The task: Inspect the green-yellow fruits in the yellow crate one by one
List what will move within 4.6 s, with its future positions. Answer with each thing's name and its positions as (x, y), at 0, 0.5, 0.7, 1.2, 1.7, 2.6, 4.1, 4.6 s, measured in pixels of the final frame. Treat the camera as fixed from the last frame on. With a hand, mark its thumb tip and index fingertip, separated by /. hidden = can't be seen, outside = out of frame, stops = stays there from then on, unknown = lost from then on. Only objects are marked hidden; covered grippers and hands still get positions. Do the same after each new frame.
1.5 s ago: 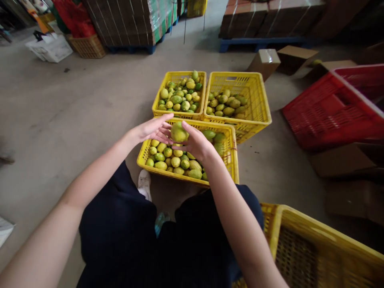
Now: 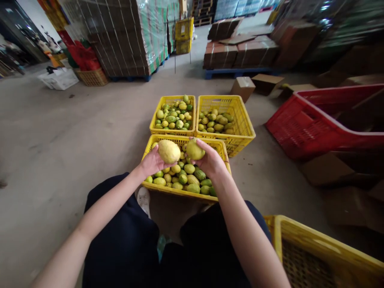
green-yellow fruit with a dark spot: (195, 150) (188, 156) (194, 160) (197, 156) (194, 155) (183, 152) stops
large pale yellow fruit: (169, 151) (165, 155) (173, 160) (176, 149) (174, 148) (167, 146) stops
left hand: (159, 142)/(169, 144) (161, 142)/(171, 146) (169, 147)/(180, 150) (173, 137)/(179, 141) (169, 138)/(179, 136) (162, 140)/(176, 140) (174, 154)/(165, 140) (173, 155)/(165, 139)
right hand: (193, 140)/(190, 140) (189, 145)/(185, 149) (196, 145)/(190, 151) (197, 149)/(198, 149) (201, 143)/(193, 147) (187, 143)/(180, 149) (175, 151)/(184, 142) (176, 153)/(183, 142)

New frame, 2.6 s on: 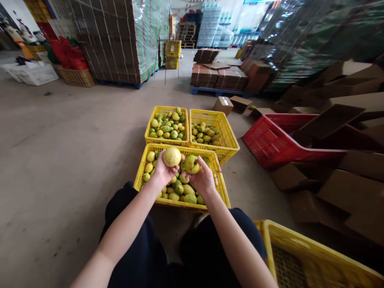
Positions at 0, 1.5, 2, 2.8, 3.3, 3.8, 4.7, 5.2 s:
green-yellow fruit with a dark spot: (191, 164) (192, 161) (192, 161) (187, 162) (184, 157) (184, 156) hidden hidden
left hand: (167, 151)/(181, 151) (180, 166)/(172, 151) (182, 167)/(173, 151) (160, 143)/(171, 149) (159, 145)/(166, 147) (162, 146)/(167, 144) (165, 151)/(172, 150) unknown
right hand: (195, 155)/(189, 161) (183, 164)/(190, 154) (184, 165)/(191, 154) (188, 158)/(188, 154) (186, 156)/(183, 155) (189, 157)/(185, 156) (183, 155)/(185, 150) (165, 165)/(175, 147)

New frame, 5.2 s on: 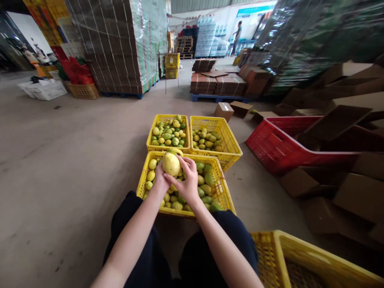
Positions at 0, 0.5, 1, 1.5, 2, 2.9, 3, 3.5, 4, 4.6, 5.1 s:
green-yellow fruit with a dark spot: hidden hidden (171, 155) (168, 156) (171, 154) (176, 177) (177, 180) (177, 180) (170, 161) (170, 163) (169, 160)
large pale yellow fruit: (171, 165) (179, 159) (189, 155) (187, 160) (194, 163) (203, 180) (204, 180) (205, 181) (190, 162) stops
right hand: (165, 173)/(174, 155) (174, 165)/(182, 152) (189, 157)/(189, 153) (191, 155)/(186, 156) (201, 153)/(191, 156) (208, 166)/(194, 173) (210, 167)/(197, 174) (210, 167)/(198, 174) (195, 157)/(188, 156) (190, 157)/(182, 160) (184, 164)/(191, 161)

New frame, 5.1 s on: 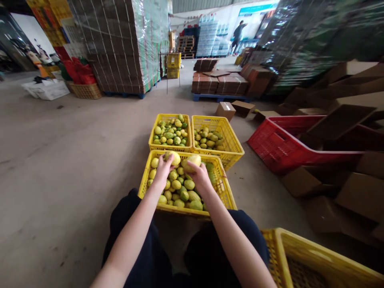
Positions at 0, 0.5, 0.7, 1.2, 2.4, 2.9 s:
left hand: (174, 154)/(170, 154) (183, 165)/(173, 153) (184, 166)/(175, 152) (175, 154)/(171, 151) (181, 159)/(176, 153) (181, 158)/(178, 153)
right hand: (187, 162)/(194, 160) (186, 166)/(195, 152) (187, 165)/(194, 151) (192, 163)/(196, 155) (187, 159)/(188, 156) (196, 157)/(194, 157)

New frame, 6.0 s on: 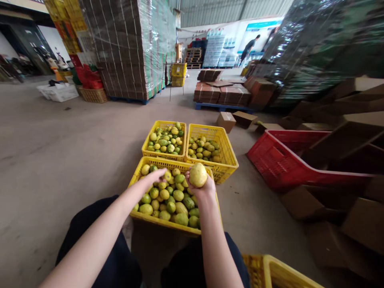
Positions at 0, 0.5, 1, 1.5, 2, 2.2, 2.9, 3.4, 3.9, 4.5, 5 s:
large pale yellow fruit: (198, 175) (202, 174) (189, 187) (204, 142) hidden hidden hidden hidden hidden hidden hidden
oval green fruit: hidden hidden hidden hidden hidden hidden (153, 164) (146, 160) (144, 160) (146, 159) (144, 157)
right hand: (198, 171)/(196, 165) (202, 170)/(199, 164) (191, 180)/(187, 179) (210, 146)/(208, 148) (176, 198)/(178, 193) (163, 201)/(165, 201) (166, 164)/(164, 172) (165, 203)/(170, 197) (167, 203)/(168, 200) (170, 207)/(171, 197) (167, 203)/(170, 199)

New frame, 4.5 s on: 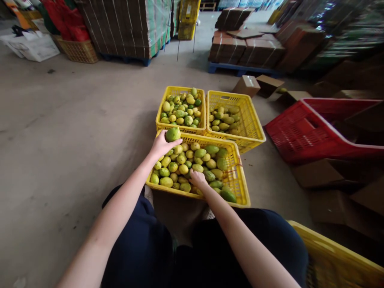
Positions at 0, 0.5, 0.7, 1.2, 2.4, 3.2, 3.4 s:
oval green fruit: (173, 134) (169, 132) (171, 132) (191, 141) (200, 139) (204, 156) (199, 152)
large pale green fruit: hidden hidden hidden (223, 149) (224, 150) (227, 154) (234, 155)
left hand: (182, 142)/(172, 135) (178, 138)/(168, 133) (180, 137)/(172, 134) (202, 145)/(194, 139) (205, 135)/(200, 139) (211, 144)/(210, 148) (202, 138)/(204, 143)
right hand: (190, 180)/(190, 171) (186, 177)/(188, 173) (189, 180)/(193, 174) (213, 157)/(221, 147) (228, 145)/(220, 153) (237, 146)/(225, 149) (249, 147)/(230, 146)

